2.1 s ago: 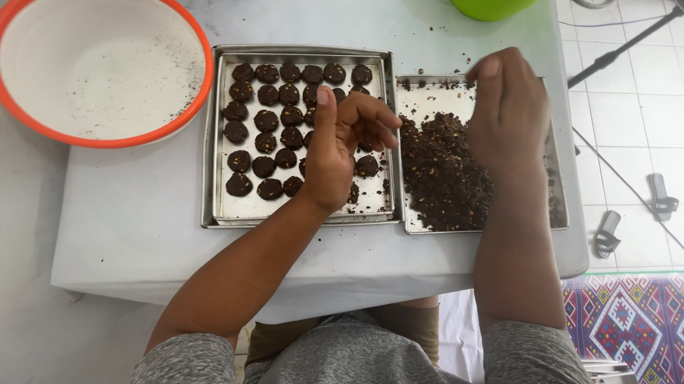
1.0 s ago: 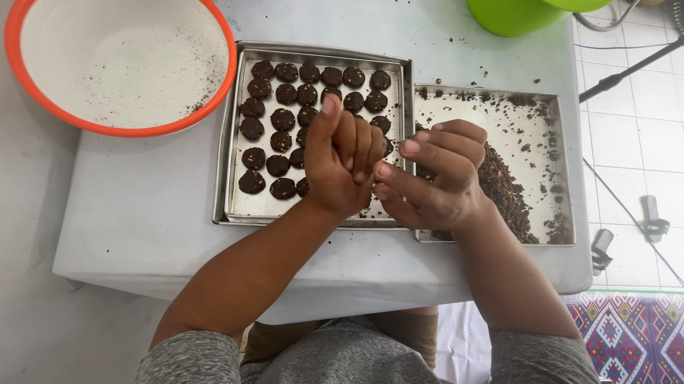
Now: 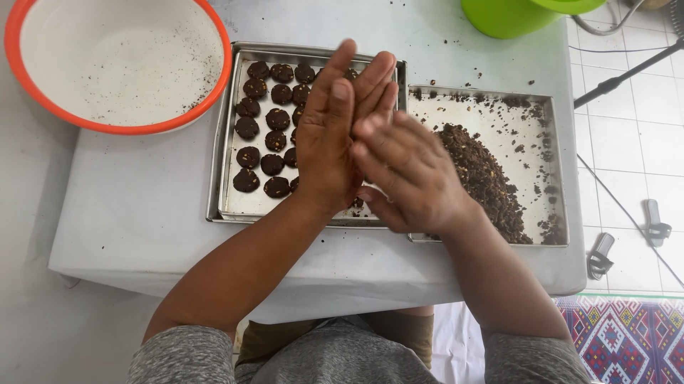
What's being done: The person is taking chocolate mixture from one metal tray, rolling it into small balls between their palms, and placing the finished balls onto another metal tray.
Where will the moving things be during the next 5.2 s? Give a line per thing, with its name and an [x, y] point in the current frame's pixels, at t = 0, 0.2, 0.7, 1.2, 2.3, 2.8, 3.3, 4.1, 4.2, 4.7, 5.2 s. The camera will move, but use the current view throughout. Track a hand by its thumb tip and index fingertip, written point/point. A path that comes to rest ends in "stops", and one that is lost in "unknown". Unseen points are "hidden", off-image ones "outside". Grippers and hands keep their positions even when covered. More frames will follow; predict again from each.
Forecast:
chocolate dough ball: hidden hidden [334, 133] [353, 137] hidden [354, 133] [346, 132] [334, 140] [336, 122] [330, 151] [330, 150]
left hand: [342, 88]/[352, 46] [374, 103]/[339, 37] [306, 79]/[328, 26] [293, 77]/[353, 37] [296, 79]/[366, 52] [286, 79]/[363, 47] [272, 77]/[347, 33] [236, 71]/[320, 13] [220, 70]/[304, 3] [250, 80]/[332, 23] [285, 91]/[361, 37]
right hand: [362, 190]/[355, 149] [352, 199]/[343, 164] [342, 190]/[343, 125] [368, 165]/[356, 132] [362, 151]/[351, 142] [372, 162]/[359, 110] [351, 191]/[349, 115] [340, 248]/[321, 168] [339, 219]/[337, 133] [338, 253]/[321, 180] [349, 216]/[359, 120]

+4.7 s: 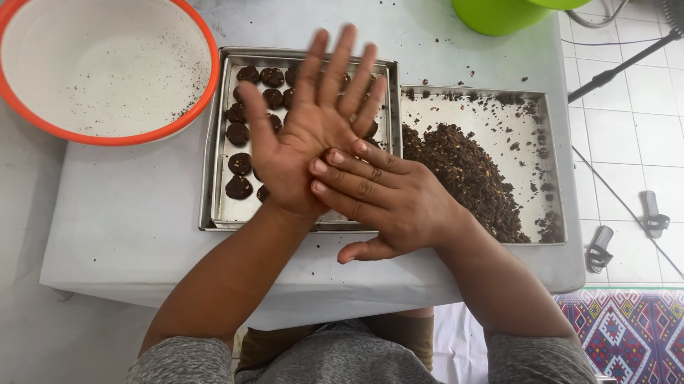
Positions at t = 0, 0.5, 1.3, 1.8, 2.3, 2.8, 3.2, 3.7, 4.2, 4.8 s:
chocolate dough ball: [324, 159] [323, 158] [323, 155] [333, 152] [345, 148] [342, 145] [351, 148] [361, 152] [362, 159] [361, 162]
left hand: [240, 88]/[322, 29] [275, 101]/[351, 43] [209, 90]/[289, 19] [269, 102]/[344, 50] [271, 107]/[334, 50] [275, 96]/[333, 48] [272, 92]/[335, 60] [308, 93]/[376, 69] [345, 97]/[399, 131] [334, 92]/[380, 134]
right hand: [334, 262]/[315, 188] [345, 224]/[353, 126] [336, 227]/[318, 182] [335, 242]/[318, 184] [360, 195]/[357, 125] [355, 199]/[351, 128] [348, 222]/[325, 157] [368, 150]/[362, 144] [368, 162]/[372, 151] [367, 155]/[367, 154]

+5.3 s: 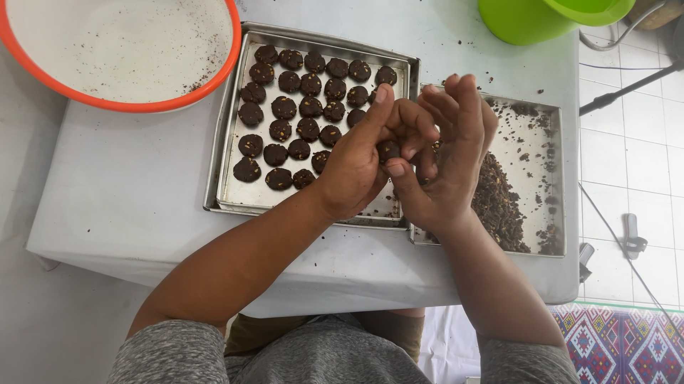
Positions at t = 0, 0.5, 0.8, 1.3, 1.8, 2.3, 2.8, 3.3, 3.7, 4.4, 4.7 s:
chocolate dough ball: [388, 150] [388, 141] [379, 145] [368, 166] [368, 165] [363, 170] [364, 172] [352, 142] [370, 150] stops
left hand: [380, 88]/[434, 140] [348, 82]/[417, 78] [329, 77]/[406, 63] [321, 80]/[412, 81] [307, 89]/[424, 72] [305, 99]/[428, 52] [306, 103]/[426, 51] [263, 80]/[361, 14] [294, 84]/[388, 28] [310, 80]/[404, 39] [299, 77]/[378, 23]
right hand: [399, 162]/[474, 87] [388, 149]/[393, 133] [382, 149]/[392, 142] [416, 164]/[443, 67] [376, 164]/[365, 151] [369, 175]/[367, 153] [367, 175]/[372, 162] [401, 134]/[418, 104] [362, 166]/[368, 145] [362, 160]/[357, 152] [356, 162]/[370, 128]

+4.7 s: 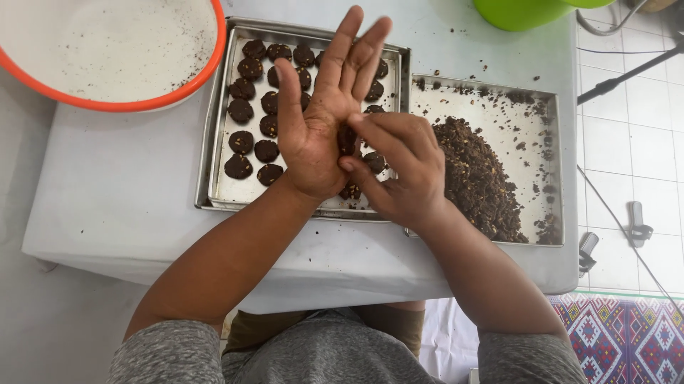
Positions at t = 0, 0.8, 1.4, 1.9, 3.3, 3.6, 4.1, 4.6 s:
chocolate dough ball: [347, 140] [385, 161] [380, 184] stops
chocolate dough ball: hidden hidden hidden hidden [500, 86] [544, 104] [538, 101] [531, 96]
left hand: [279, 70]/[359, 11] [252, 65]/[302, 4] [250, 65]/[306, 7] [364, 80]/[372, 49] [439, 171]/[437, 147] [436, 170]/[436, 144] [440, 166]/[440, 143] [446, 158]/[446, 125]
right hand: [343, 156]/[356, 121] [407, 160]/[379, 146] [391, 186]/[393, 172] [475, 109]/[473, 106] [511, 93]/[505, 67] [564, 73]/[542, 83] [561, 57]/[551, 68] [570, 61]/[518, 99]

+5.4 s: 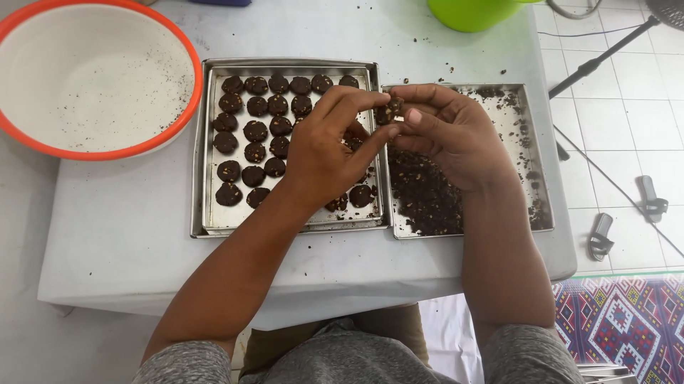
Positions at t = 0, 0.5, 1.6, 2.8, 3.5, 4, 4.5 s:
chocolate dough ball: [389, 112] [390, 119] hidden hidden [354, 127] [389, 120] [390, 120]
left hand: [395, 128]/[386, 100] [394, 129]/[395, 103] [384, 114]/[370, 79] [269, 85]/[345, 72] [327, 92]/[368, 86] [375, 119]/[383, 102] [381, 128]/[382, 119]
right hand: [409, 117]/[398, 93] [398, 117]/[403, 102] [374, 123]/[385, 93] [343, 145]/[329, 139] [358, 134]/[367, 113] [394, 128]/[397, 104] [404, 128]/[400, 102]

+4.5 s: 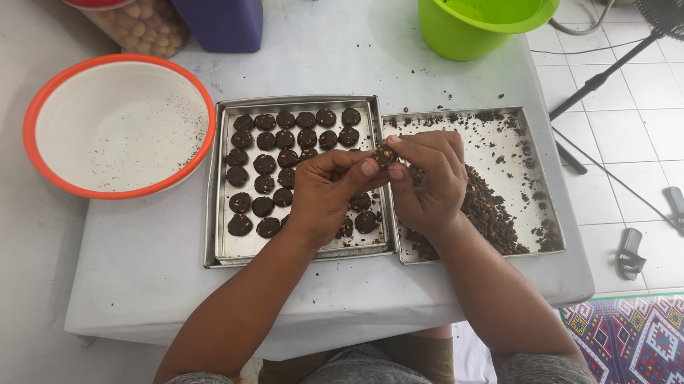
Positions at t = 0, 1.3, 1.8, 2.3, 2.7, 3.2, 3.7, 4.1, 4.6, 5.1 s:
chocolate dough ball: [384, 156] [377, 151] [377, 151] [376, 150] [376, 152] [376, 156] [366, 152] [372, 148] stops
left hand: [376, 162]/[377, 154] [363, 156]/[361, 146] [362, 156]/[357, 148] [362, 157]/[356, 147] [366, 161]/[358, 150] [359, 149]/[374, 142] [363, 153]/[362, 124] [356, 150]/[364, 132] [358, 151]/[364, 139] [366, 156]/[361, 138]
right hand: [395, 164]/[390, 139] [373, 166]/[386, 132] [374, 161]/[382, 132] [366, 161]/[379, 130] [366, 161]/[377, 132] [369, 167]/[375, 134] [364, 167]/[369, 133] [376, 156]/[379, 132] [385, 153]/[382, 125] [378, 155]/[382, 129]

